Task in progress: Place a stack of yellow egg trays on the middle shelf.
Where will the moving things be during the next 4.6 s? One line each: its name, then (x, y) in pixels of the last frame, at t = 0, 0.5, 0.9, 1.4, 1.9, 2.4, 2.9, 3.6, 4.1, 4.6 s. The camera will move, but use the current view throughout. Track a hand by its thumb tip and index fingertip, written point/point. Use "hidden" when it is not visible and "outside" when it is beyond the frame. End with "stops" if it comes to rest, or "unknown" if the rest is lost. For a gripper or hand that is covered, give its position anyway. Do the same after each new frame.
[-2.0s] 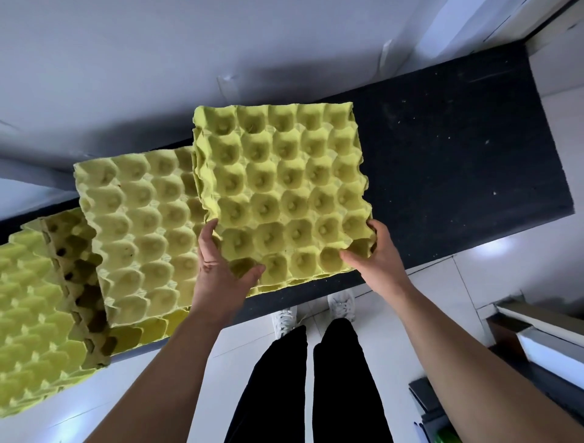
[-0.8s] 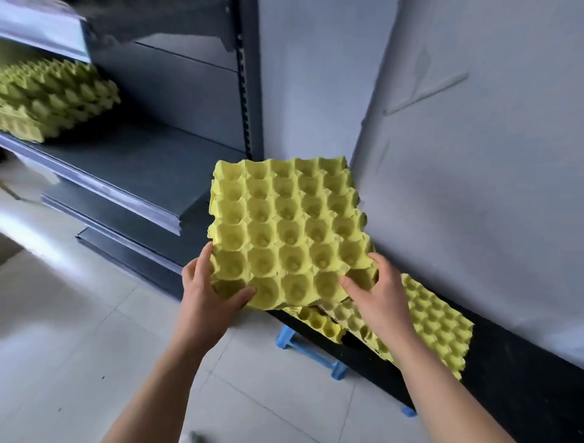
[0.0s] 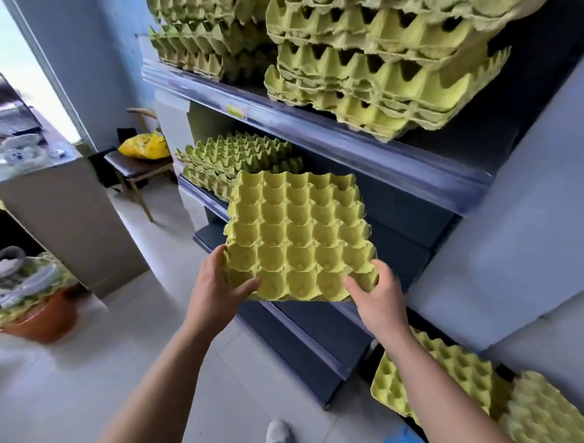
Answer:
yellow egg tray stack: (297, 235) (259, 185) (250, 172) (253, 161) (253, 162) (254, 161) (244, 148) stops
left hand: (259, 280)/(229, 244) (215, 190)/(196, 170) (195, 166)/(187, 145) (187, 143)/(188, 128) (192, 149)/(194, 137) (188, 144)/(198, 137) (238, 199)/(251, 197) (432, 415)/(439, 401) outside outside
right hand: (345, 275)/(369, 256) (276, 193)/(299, 182) (242, 169)/(272, 163) (230, 151)/(262, 148) (223, 150)/(257, 147) (219, 155)/(247, 154) (263, 228)/(282, 232) outside outside outside

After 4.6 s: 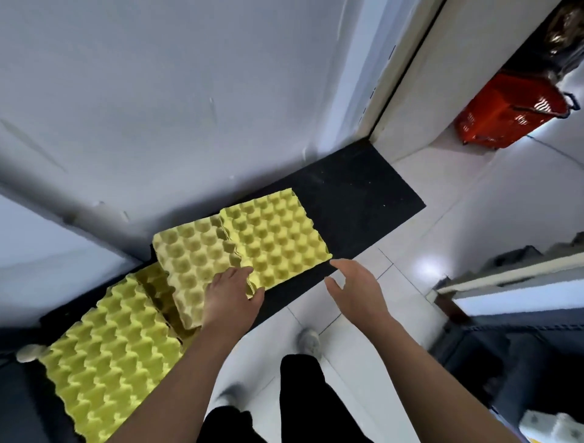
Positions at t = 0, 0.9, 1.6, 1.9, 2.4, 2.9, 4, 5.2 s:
yellow egg tray stack: (276, 239) (272, 236) (278, 208) (256, 207) (60, 324) outside outside outside
left hand: (261, 283)/(251, 264) (274, 287)/(239, 264) (289, 245)/(245, 235) (286, 257)/(222, 255) outside unknown
right hand: (328, 275)/(332, 258) (310, 260)/(314, 240) (326, 228)/(327, 212) (320, 215)/(316, 193) (191, 291)/(176, 247) outside outside outside

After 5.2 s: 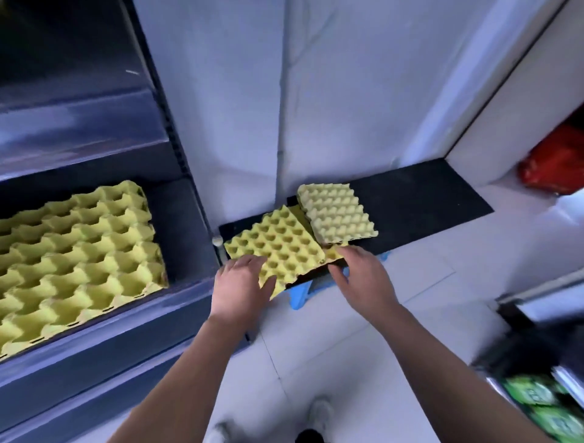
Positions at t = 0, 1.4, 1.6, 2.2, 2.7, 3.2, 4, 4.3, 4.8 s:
pale yellow egg tray stack: (336, 213) (333, 213) (330, 218) (337, 203) (341, 179) (319, 189) (127, 260) (78, 256) (72, 253)
left hand: (274, 278)/(265, 259) (340, 237)/(313, 218) (340, 239)/(311, 220) (350, 218)/(318, 201) (360, 197)/(321, 176) (379, 222)/(321, 205) (140, 371)/(27, 375) (41, 366)/outside outside
right hand: (332, 265)/(336, 255) (366, 226)/(370, 217) (360, 233)/(364, 220) (370, 218)/(373, 206) (384, 193)/(389, 177) (392, 200)/(387, 175) (203, 293)/(209, 246) (123, 292)/(143, 246) (69, 291)/(105, 248)

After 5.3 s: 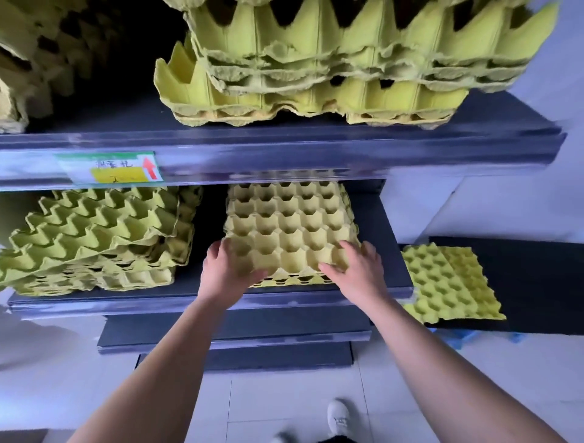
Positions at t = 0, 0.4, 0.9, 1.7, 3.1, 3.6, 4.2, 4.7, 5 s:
pale yellow egg tray stack: (288, 228) (317, 270) stops
greenish yellow egg tray stack: (436, 283) (436, 283) (436, 283) (426, 278) (470, 258) (491, 258) (367, 229) (308, 220) (303, 221)
left hand: (275, 272)/(239, 243) (324, 273)/(316, 253) (464, 317)/(456, 296) (434, 315)/(410, 298) (478, 288)/(437, 253) (527, 320)/(459, 274) (379, 291)/(314, 252) (295, 263)/(251, 232) (295, 259)/(250, 237)
right hand: (321, 262)/(341, 241) (389, 281)/(399, 265) (532, 321)/(533, 303) (487, 302)/(488, 288) (532, 287)/(539, 264) outside (453, 266)/(453, 234) (369, 241)/(373, 215) (363, 236)/(365, 213)

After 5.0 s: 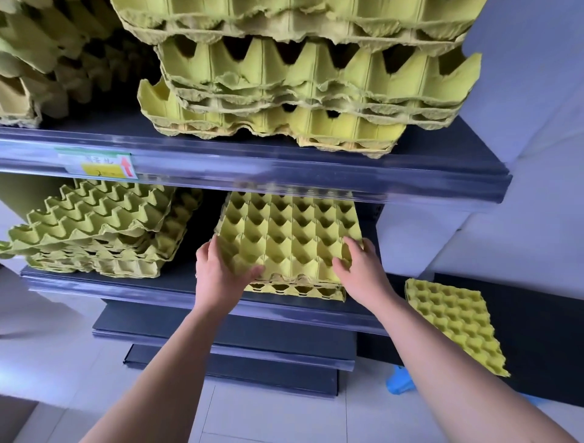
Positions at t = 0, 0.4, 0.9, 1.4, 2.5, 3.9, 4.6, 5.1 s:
greenish yellow egg tray stack: (288, 236) (285, 235) (276, 265) stops
bright yellow egg tray stack: (456, 324) (456, 324) (456, 324) (456, 324) (454, 321) (525, 273) (337, 266) (286, 235)
left hand: (266, 269)/(229, 243) (273, 268)/(246, 243) (429, 337)/(414, 308) (509, 370)/(496, 342) (447, 354)/(419, 320) (531, 340)/(486, 298) (311, 330)/(246, 298) (242, 257)/(202, 236)
right hand: (335, 257)/(344, 235) (348, 267)/(358, 246) (476, 347)/(484, 329) outside (485, 356)/(491, 342) outside (410, 308)/(409, 278) (334, 261)/(340, 233)

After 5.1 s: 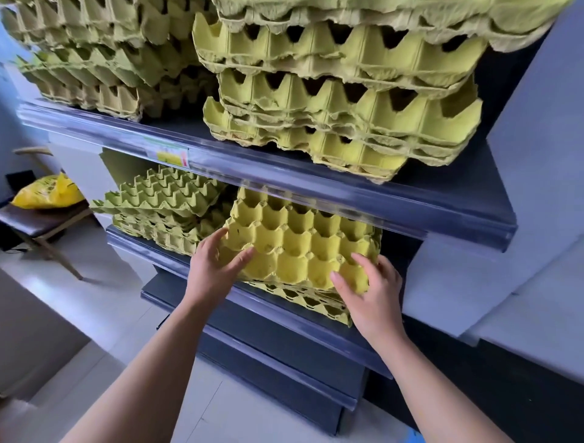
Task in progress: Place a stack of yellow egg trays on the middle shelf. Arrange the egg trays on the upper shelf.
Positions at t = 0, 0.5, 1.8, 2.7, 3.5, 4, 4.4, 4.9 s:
bright yellow egg tray stack: (299, 242) (289, 238) (252, 220) stops
left hand: (253, 249)/(229, 226) (252, 261)/(235, 221) (37, 82)/(26, 40) outside outside outside outside outside
right hand: (334, 274)/(350, 252) (314, 263)/(337, 251) (65, 80)/(89, 47) outside outside outside outside outside

